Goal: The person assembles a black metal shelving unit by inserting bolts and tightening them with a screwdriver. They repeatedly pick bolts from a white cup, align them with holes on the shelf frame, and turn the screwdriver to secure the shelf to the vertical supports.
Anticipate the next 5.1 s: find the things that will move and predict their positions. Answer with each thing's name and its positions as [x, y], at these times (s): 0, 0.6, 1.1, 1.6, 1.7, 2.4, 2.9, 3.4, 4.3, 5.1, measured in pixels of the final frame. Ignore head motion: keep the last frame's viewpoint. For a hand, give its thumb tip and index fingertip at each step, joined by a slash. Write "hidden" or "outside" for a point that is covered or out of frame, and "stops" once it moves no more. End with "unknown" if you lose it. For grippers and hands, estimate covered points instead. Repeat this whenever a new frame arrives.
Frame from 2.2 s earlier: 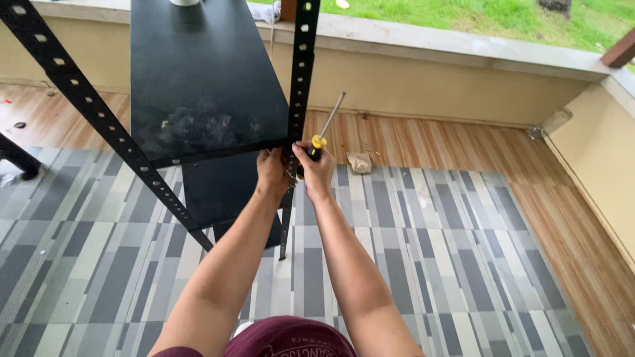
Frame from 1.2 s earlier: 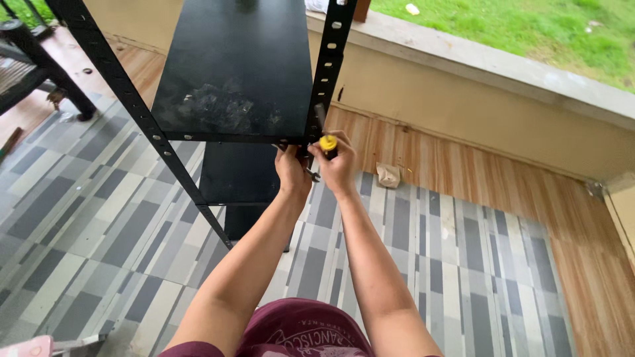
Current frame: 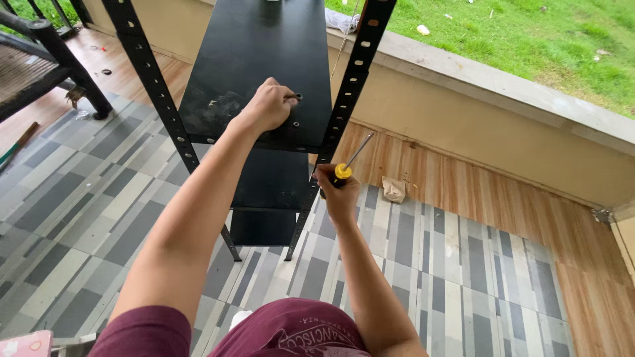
yellow and black screwdriver: [343, 171] [306, 156] [219, 137] [256, 67] [260, 70] [244, 69] stops
silver combination wrench: [292, 97] [249, 98] stops
small silver bolt: [315, 176] [282, 170] [227, 155] [238, 171] [237, 173] [252, 178] [292, 192] [311, 169] [306, 152] [307, 150]
left hand: [294, 101]/[293, 99] [276, 169]/[283, 164] [231, 153]/[239, 153] [232, 170]/[238, 173] [232, 172]/[238, 175] [254, 179]/[262, 181] [288, 177]/[290, 181] [299, 146]/[295, 149] [295, 143]/[296, 146] [303, 150]/[300, 144]
right hand: [317, 171]/[318, 167] [282, 170]/[284, 169] [224, 155]/[235, 142] [284, 77]/[274, 62] [281, 85]/[277, 66] [254, 178]/[254, 172] [294, 192]/[295, 190] [313, 172]/[313, 170] [309, 152]/[310, 151] [310, 149]/[319, 140]

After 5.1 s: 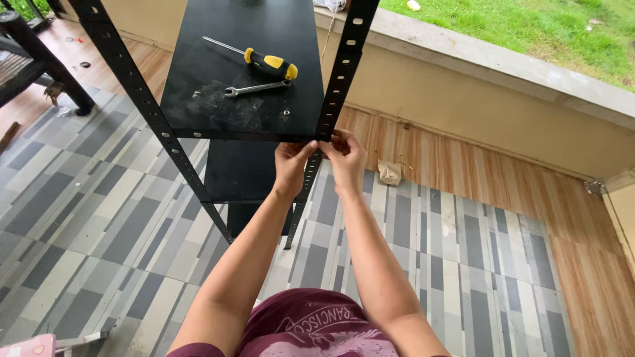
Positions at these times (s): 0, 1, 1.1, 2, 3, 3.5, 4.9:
yellow and black screwdriver: [253, 58] [252, 57] [253, 56] [288, 65] [332, 202] [326, 200] [312, 199]
left hand: [314, 142]/[310, 137] [291, 116]/[292, 118] [282, 133]/[282, 130] [318, 142]/[315, 130] [318, 142]/[317, 138] [320, 145]/[316, 142] [315, 144]/[311, 136]
right hand: [322, 142]/[329, 132] [274, 74]/[262, 69] [273, 82]/[264, 83] [305, 103]/[311, 72] [333, 226]/[341, 201] [328, 224]/[338, 200] [317, 224]/[327, 202]

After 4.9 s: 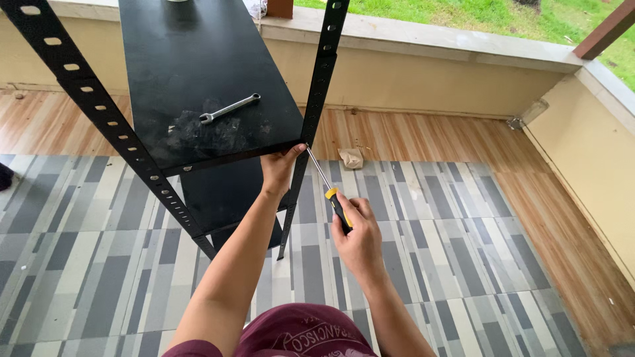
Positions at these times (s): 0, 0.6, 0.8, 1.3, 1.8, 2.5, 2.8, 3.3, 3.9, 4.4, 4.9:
right hand: [336, 216]/[340, 194] [335, 212]/[339, 191] [342, 211]/[345, 192] [360, 200]/[358, 189] [346, 209]/[355, 208] [341, 220]/[358, 198] [354, 210]/[350, 201] [355, 205]/[351, 208] [347, 213]/[340, 211] [355, 209]/[341, 215] [360, 203]/[347, 207]

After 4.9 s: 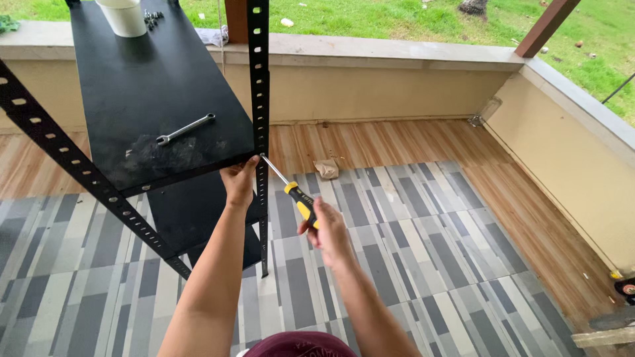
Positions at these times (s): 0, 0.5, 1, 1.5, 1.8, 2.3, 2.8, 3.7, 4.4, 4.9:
left hand: [256, 156]/[250, 155] [257, 159]/[252, 158] [260, 158]/[256, 158] [254, 150]/[258, 150] [250, 143]/[255, 143] [252, 140]/[255, 140] [245, 141]/[250, 141] [253, 144]/[256, 145] [248, 139]/[254, 141] [251, 148]/[253, 145]
right hand: [310, 200]/[301, 207] [302, 208]/[296, 215] [310, 209]/[297, 220] [307, 226]/[312, 206] [306, 215]/[314, 199] [305, 210]/[323, 196] [301, 215]/[318, 191] [289, 207]/[301, 199] [286, 210]/[296, 191] [287, 216]/[292, 189]

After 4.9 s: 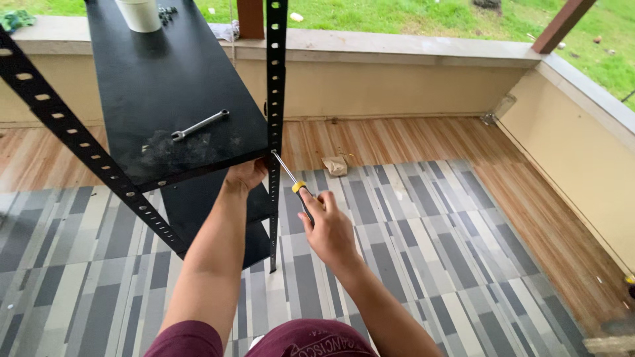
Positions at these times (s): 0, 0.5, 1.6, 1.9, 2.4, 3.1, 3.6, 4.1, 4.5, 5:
yellow and black screwdriver: [299, 186] [297, 189] [297, 182] [297, 187] [307, 187] [304, 184] [311, 180] [307, 187] [304, 184] [339, 210]
left hand: [265, 145]/[266, 143] [265, 145]/[266, 143] [250, 149]/[253, 147] stops
right hand: [301, 215]/[306, 188] [299, 214]/[309, 186] [302, 212]/[302, 181] [296, 210]/[299, 177] [304, 211]/[312, 175] [317, 193]/[307, 177] [315, 206]/[319, 179] [300, 216]/[307, 183] [307, 207]/[305, 184] [343, 235]/[338, 213]

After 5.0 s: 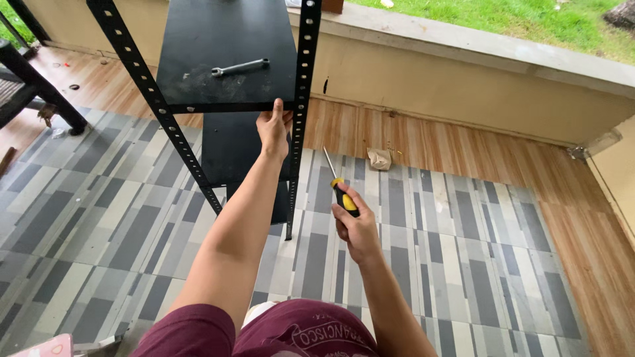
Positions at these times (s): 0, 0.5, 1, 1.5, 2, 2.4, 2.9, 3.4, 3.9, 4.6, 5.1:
yellow and black screwdriver: [337, 182] [365, 181] [375, 93] [373, 67] [354, 22] outside outside outside outside [323, 0] [305, 10]
left hand: [278, 101]/[283, 104] [269, 111]/[274, 116] [335, 136]/[338, 143] [335, 87]/[336, 93] [325, 33]/[324, 35] outside outside outside outside [316, 41]/[314, 43] [307, 61]/[305, 62]
right hand: [333, 206]/[337, 185] [375, 195]/[371, 183] [372, 114]/[364, 104] [370, 73]/[367, 81] [355, 25]/[352, 31] outside outside outside outside [325, 9]/[322, 9] [310, 17]/[308, 18]

